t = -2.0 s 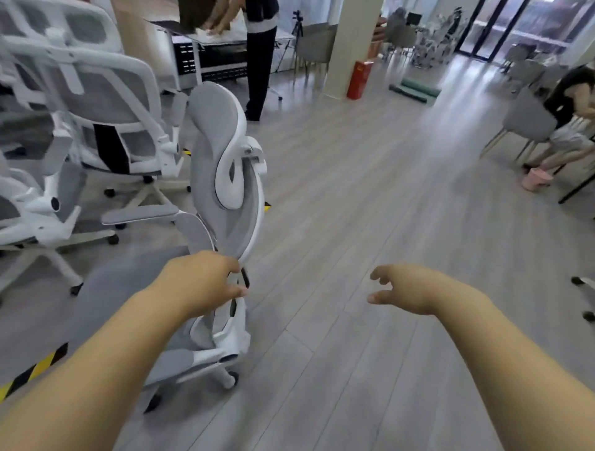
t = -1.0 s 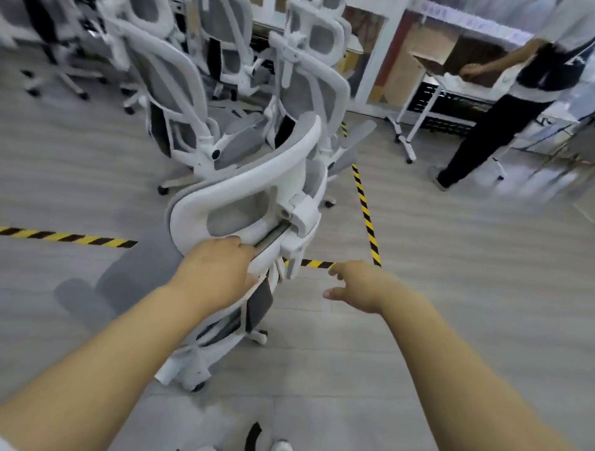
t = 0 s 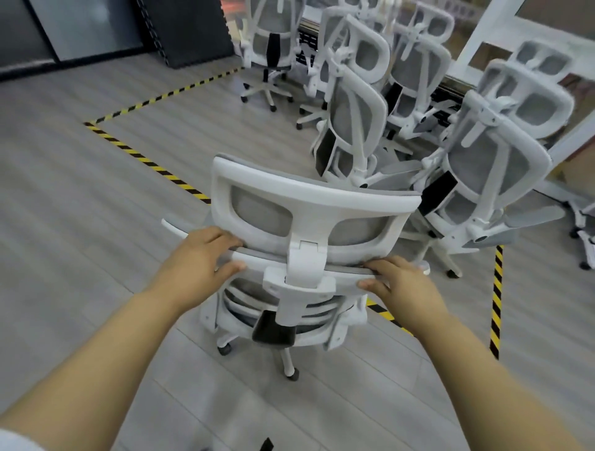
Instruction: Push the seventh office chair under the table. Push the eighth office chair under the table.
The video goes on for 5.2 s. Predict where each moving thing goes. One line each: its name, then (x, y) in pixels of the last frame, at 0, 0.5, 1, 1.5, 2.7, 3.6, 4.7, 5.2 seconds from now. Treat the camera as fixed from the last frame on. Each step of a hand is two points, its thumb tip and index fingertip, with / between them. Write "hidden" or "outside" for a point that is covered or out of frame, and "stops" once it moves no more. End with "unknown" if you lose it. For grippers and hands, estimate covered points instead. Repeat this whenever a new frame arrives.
white mesh office chair: (288, 279) (241, 227) (225, 170) (214, 124) (219, 57) (199, 34) hidden hidden
left hand: (244, 260)/(239, 242) (179, 172)/(181, 160) (173, 108)/(176, 101) (172, 69)/(174, 63) (199, 25)/(202, 23) (165, 19)/(169, 20) outside outside
right hand: (358, 275)/(361, 262) (275, 196)/(286, 191) (240, 125)/(259, 132) (228, 85)/(240, 90) (235, 36)/(246, 42) (207, 27)/(221, 27) outside outside

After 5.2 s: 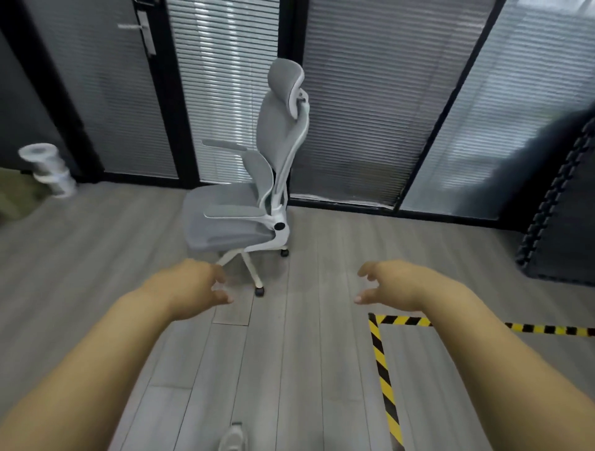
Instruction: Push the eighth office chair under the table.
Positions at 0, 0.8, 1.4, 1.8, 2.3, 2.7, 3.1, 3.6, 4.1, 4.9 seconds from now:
white mesh office chair: (256, 191) (256, 191) (256, 191) (245, 184) (260, 188) (262, 187) (268, 194) (286, 231) (341, 274) (468, 297)
left hand: (235, 293)/(228, 277) (327, 170)/(320, 168) (336, 122)/(329, 119) (310, 124)/(304, 116) (308, 111)/(302, 113) (310, 122)/(303, 121) (318, 129)/(308, 135) (350, 172)/(344, 174) (430, 192)/(430, 211) (518, 217)/(536, 222)
right hand: (351, 296)/(356, 269) (387, 177)/(390, 168) (368, 137)/(366, 133) (342, 119)/(338, 118) (303, 101)/(293, 95) (300, 100)/(291, 101) (308, 118)/(301, 112) (331, 146)/(321, 142) (370, 179)/(357, 177) (479, 223)/(482, 234)

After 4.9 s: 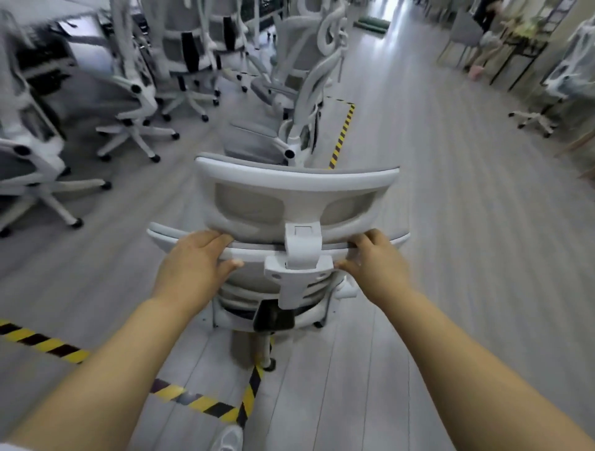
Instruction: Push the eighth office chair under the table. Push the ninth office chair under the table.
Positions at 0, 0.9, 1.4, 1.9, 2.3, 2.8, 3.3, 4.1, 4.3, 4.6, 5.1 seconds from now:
white mesh office chair: (282, 279) (216, 212) (230, 184) (219, 187) (241, 229) (241, 229) (241, 229) (241, 229) (241, 229) (241, 229) hidden
left hand: (239, 262)/(228, 242) (184, 202)/(171, 193) (199, 175)/(185, 169) (160, 197)/(145, 173) (49, 285)/(36, 273) outside outside outside outside outside outside
right hand: (336, 259)/(350, 241) (266, 179)/(274, 165) (266, 153)/(272, 141) (271, 154)/(274, 150) (196, 242)/(213, 226) (18, 244)/(32, 221) outside outside/(16, 66) (18, 55)/(38, 53) (32, 45)/(49, 45) (34, 18)/(47, 20)

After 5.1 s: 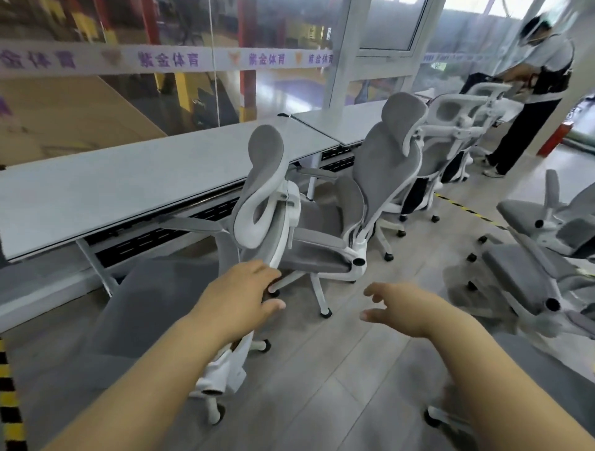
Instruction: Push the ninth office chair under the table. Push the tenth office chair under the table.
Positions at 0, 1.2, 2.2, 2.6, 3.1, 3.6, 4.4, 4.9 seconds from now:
white mesh office chair: (214, 293) (227, 298) (227, 290) (217, 293) (217, 291) (226, 287) (377, 186) (377, 186)
left hand: (289, 294)/(286, 266) (244, 294)/(240, 267) (203, 279)/(186, 262) (187, 287)/(172, 270) (178, 288)/(161, 272) (193, 292)/(169, 277) (372, 231)/(357, 229) (400, 171)/(389, 167)
right hand: (357, 312)/(363, 290) (289, 225)/(272, 210) (278, 235)/(271, 217) (267, 242)/(262, 225) (262, 242)/(259, 227) (286, 236)/(275, 222) (428, 215)/(417, 209) (445, 177)/(441, 174)

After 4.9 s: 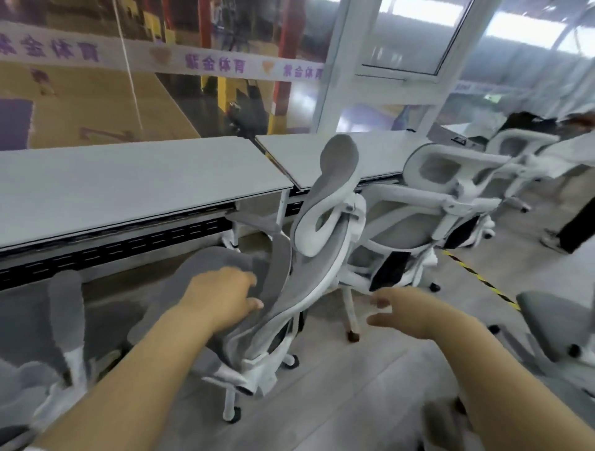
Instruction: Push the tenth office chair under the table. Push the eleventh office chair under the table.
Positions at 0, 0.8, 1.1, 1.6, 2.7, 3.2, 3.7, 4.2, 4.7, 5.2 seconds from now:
white mesh office chair: (270, 298) (272, 287) (280, 287) (249, 315) (265, 291) (268, 295) (270, 293) (319, 270) stops
left hand: (264, 298)/(257, 279) (347, 274)/(333, 253) (337, 263)/(328, 243) (260, 313)/(243, 297) (265, 267)/(253, 250) (269, 275)/(255, 259) (270, 277)/(253, 256) (321, 312)/(304, 307) (423, 275)/(408, 274) (441, 213)/(431, 205)
right hand: (364, 321)/(369, 302) (382, 224)/(376, 216) (367, 221)/(356, 197) (333, 249)/(323, 231) (344, 239)/(340, 223) (347, 243)/(343, 227) (351, 245)/(343, 225) (399, 271)/(391, 259) (476, 261)/(463, 251) (491, 214)/(488, 211)

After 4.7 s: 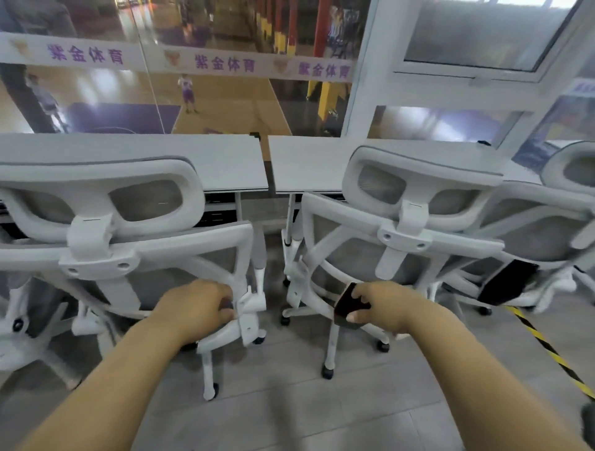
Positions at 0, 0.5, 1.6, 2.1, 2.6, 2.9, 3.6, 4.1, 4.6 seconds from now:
white mesh office chair: (377, 265) (377, 265) (389, 262) (409, 257) (422, 257) (425, 257) (430, 256) (441, 251) (441, 251)
left hand: (237, 309)/(229, 303) (346, 240)/(346, 228) (384, 217)/(382, 205) (414, 226)/(403, 209) (425, 230)/(417, 217) (423, 235)/(415, 220) (420, 232)/(412, 216) (488, 203)/(466, 197) outside/(576, 207)
right hand: (344, 316)/(350, 298) (438, 258)/(445, 253) (466, 232)/(460, 220) (484, 223)/(474, 212) (492, 224)/(478, 213) (493, 225)/(480, 215) (491, 226)/(478, 215) (536, 215)/(524, 208) outside

